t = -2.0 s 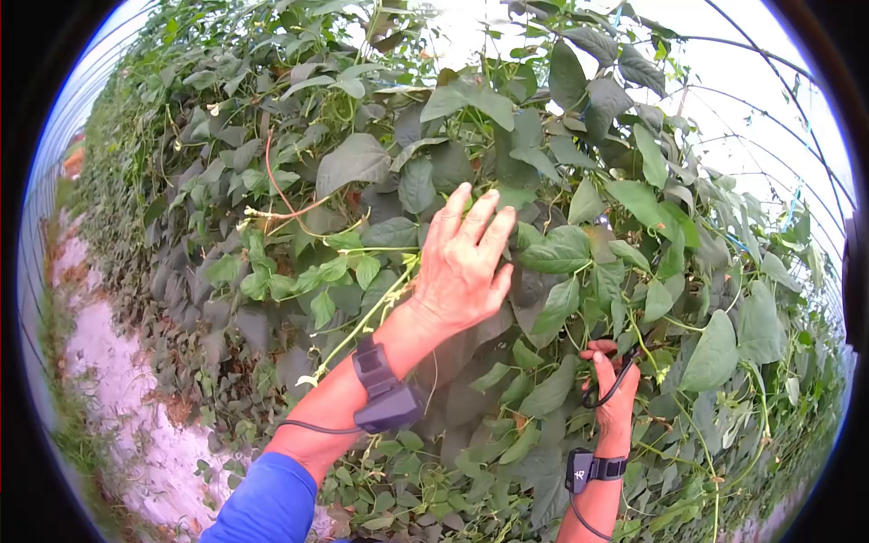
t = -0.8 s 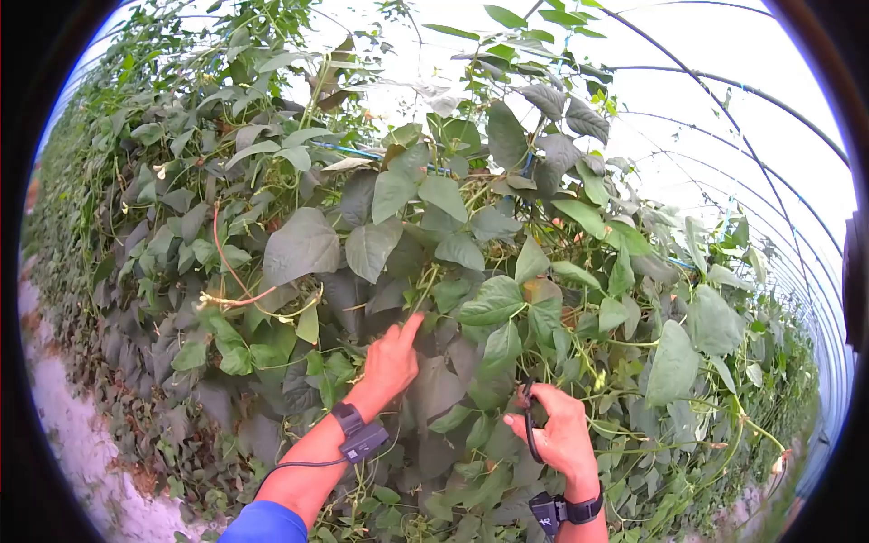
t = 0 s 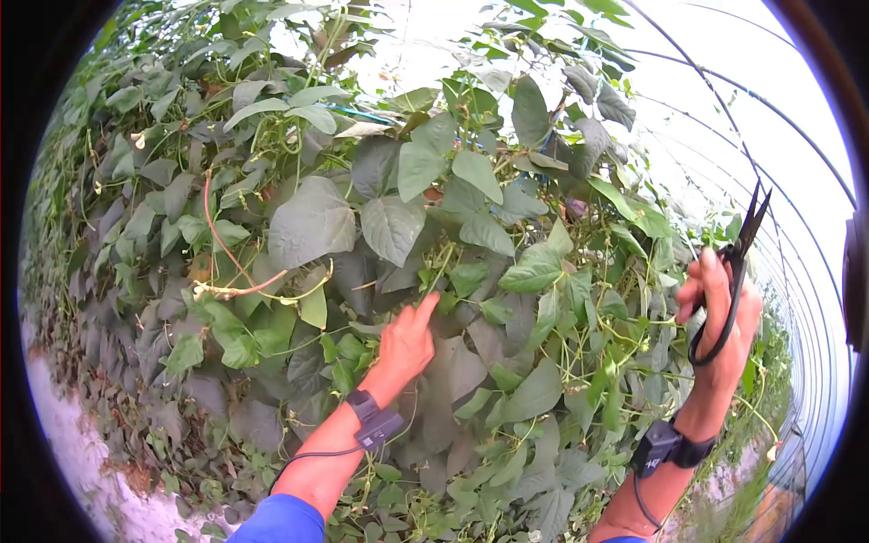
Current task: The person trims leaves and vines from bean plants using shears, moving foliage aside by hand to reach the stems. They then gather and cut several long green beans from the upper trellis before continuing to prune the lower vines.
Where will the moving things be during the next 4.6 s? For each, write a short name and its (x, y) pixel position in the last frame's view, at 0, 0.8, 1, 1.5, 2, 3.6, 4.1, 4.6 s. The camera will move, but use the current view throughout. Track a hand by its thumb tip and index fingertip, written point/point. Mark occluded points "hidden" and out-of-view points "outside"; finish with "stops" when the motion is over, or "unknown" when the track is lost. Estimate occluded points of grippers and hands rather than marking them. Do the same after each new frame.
black shears: (733, 269) (580, 229) (583, 239) (582, 254) (688, 193) (600, 135) (598, 157) (596, 178)
leafy climbing bean vine: (568, 109) (568, 109) (568, 109) (567, 94) (577, 85) (566, 69) (562, 69) (592, 80)
left hand: (421, 328)/(435, 295) (472, 268)/(482, 233) (552, 177)/(544, 144) (541, 160)/(524, 129) (536, 157)/(526, 149) (532, 165)/(539, 154) (529, 184)/(531, 173) (547, 202)/(562, 175)
right hand: (708, 251)/(696, 267) (569, 229)/(573, 228) (571, 237)/(577, 240) (573, 257)/(583, 257) (691, 181)/(666, 188) (576, 157)/(580, 153) (554, 139)/(553, 140) (566, 199)/(563, 186)

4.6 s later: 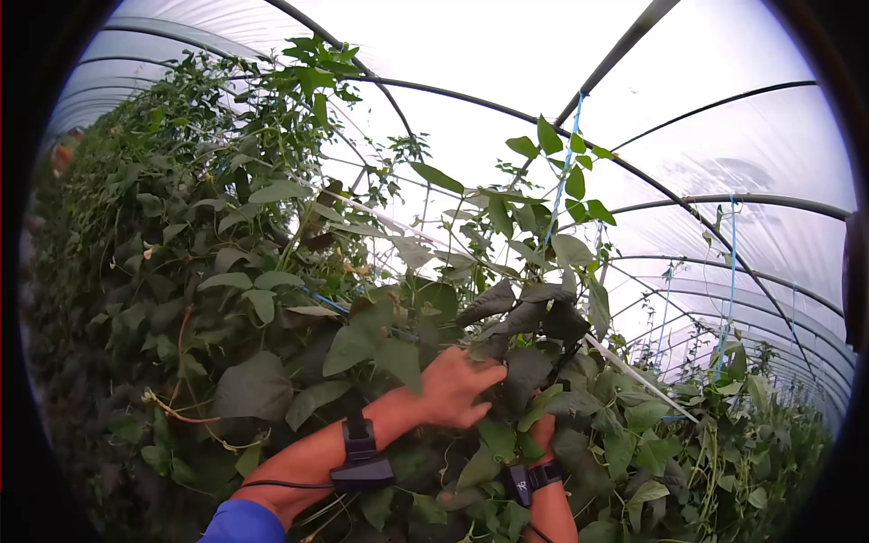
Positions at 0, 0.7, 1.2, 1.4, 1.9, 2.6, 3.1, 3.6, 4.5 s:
black shears: (562, 365) (519, 417) (524, 419) (540, 403) (637, 350) (535, 276) (574, 298) hidden hidden
leafy climbing bean vine: (530, 258) (538, 234) (532, 235) (524, 231) (513, 243) (486, 254) (481, 304) (499, 326) (427, 366)
left hand: (487, 401)/(502, 370) (551, 286)/(523, 275) (521, 277)/(508, 275) (520, 282)/(511, 279) (513, 309)/(499, 305) (488, 374)/(485, 365) (484, 375)/(482, 368) (485, 371)/(490, 359) (473, 394)/(475, 381)
right hand: (528, 393)/(527, 379) (499, 401)/(500, 401) (501, 405)/(508, 404) (518, 402)/(528, 400) (609, 342)/(605, 351) (523, 260)/(540, 272) (555, 285)/(555, 285) (544, 333)/(537, 335) (423, 450)/(425, 431)

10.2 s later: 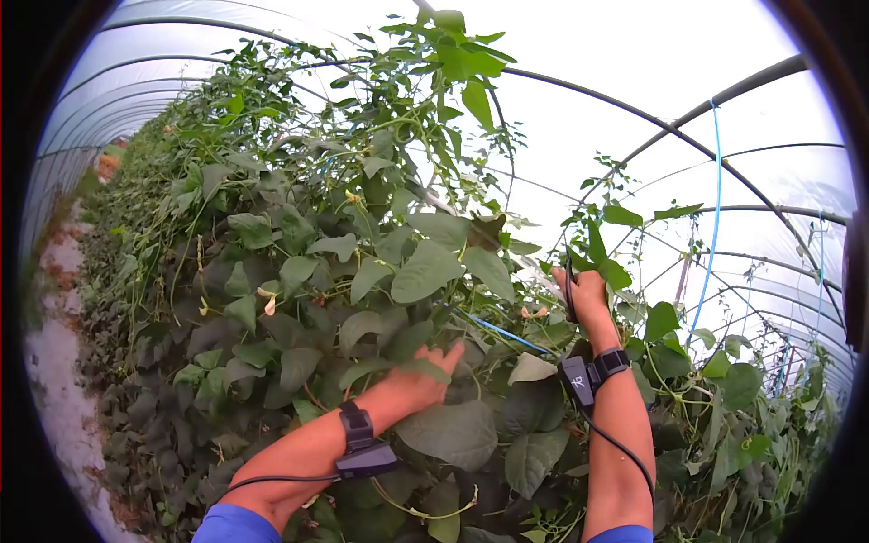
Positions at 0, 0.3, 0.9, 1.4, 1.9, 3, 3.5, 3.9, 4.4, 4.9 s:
black shears: (568, 285) (570, 305) (574, 302) (568, 295) (553, 336) (585, 352) (503, 429) (503, 453) (494, 505) outside
curved reddish bean pod: hidden hidden hidden hidden hidden hidden (329, 457) (329, 457) (298, 494) (299, 534)
left hand: (443, 384)/(456, 344) (441, 384)/(456, 348) (443, 387)/(456, 349) (434, 391)/(452, 358) (429, 399)/(444, 391) (347, 445)/(346, 410) (321, 490)/(321, 474) (317, 489)/(316, 478) (305, 504)/(305, 489) (301, 538)/(303, 521)
right hand: (554, 271)/(572, 291) (562, 292)/(581, 301) (567, 298)/(578, 299) (555, 287)/(572, 298) (544, 317)/(555, 324) (557, 337)/(570, 327) (484, 432)/(495, 421) (480, 455)/(496, 447) (468, 507)/(479, 501) outside

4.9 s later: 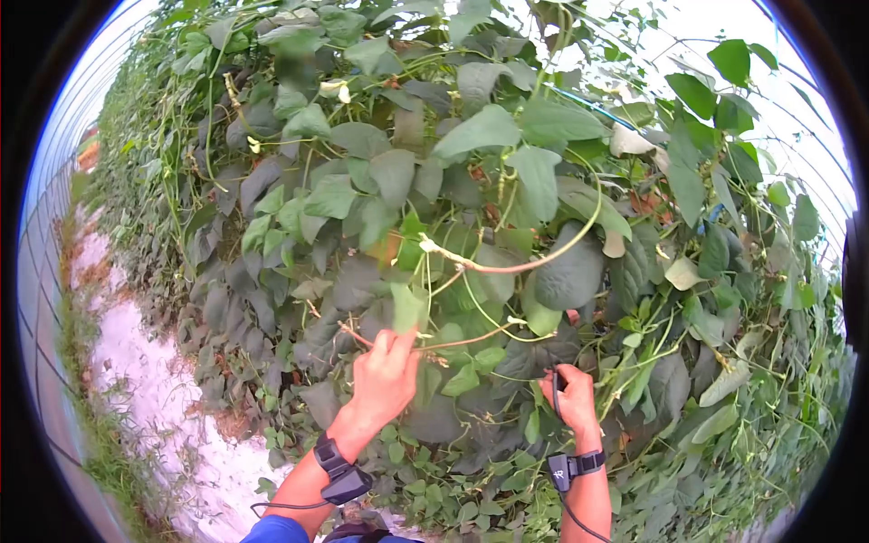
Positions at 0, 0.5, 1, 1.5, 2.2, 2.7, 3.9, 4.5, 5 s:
black shears: (554, 387) (514, 428) (462, 449) (413, 465) (437, 510) (433, 499) (457, 499) (383, 483) (346, 493)
thin vine shoot with small leaves: (631, 360) (631, 360) (631, 360) (514, 414) (463, 457) (406, 462) hidden hidden hidden
curved reddish bean pod: (414, 349) (434, 391) (433, 273) (433, 273) (433, 273) (433, 273) (433, 273) (433, 273) hidden
left hand: (412, 355)/(413, 333) (410, 402)/(411, 393) (498, 439)/(509, 410) (492, 435)/(488, 436) (423, 474)/(424, 477) (368, 477)/(374, 478) (335, 475)/(333, 473) (341, 504)/(344, 499) (323, 524)/(334, 511)
right hand: (543, 383)/(553, 378) (514, 433)/(521, 424) (443, 465)/(448, 453) (416, 469)/(423, 455) (430, 504)/(439, 503) (421, 487)/(437, 484) (450, 481)/(463, 484) (375, 465)/(380, 467) (334, 479)/(345, 487)

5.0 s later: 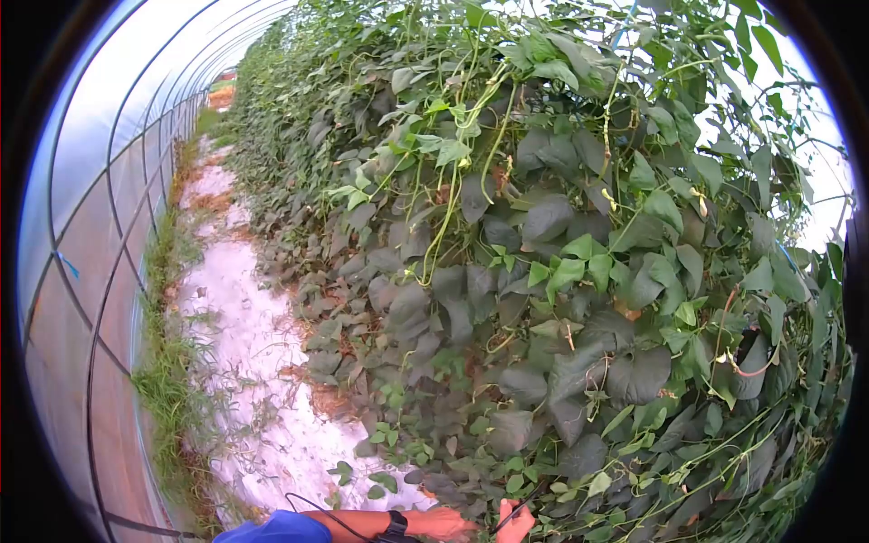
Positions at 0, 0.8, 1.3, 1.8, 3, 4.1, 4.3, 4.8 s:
black shears: (511, 516) hidden hidden hidden (516, 163) (494, 256) (486, 288) (465, 340)
bunch of long green beans: (451, 204) (451, 204) (451, 204) hidden (492, 164) (453, 188) (494, 149) (494, 149)

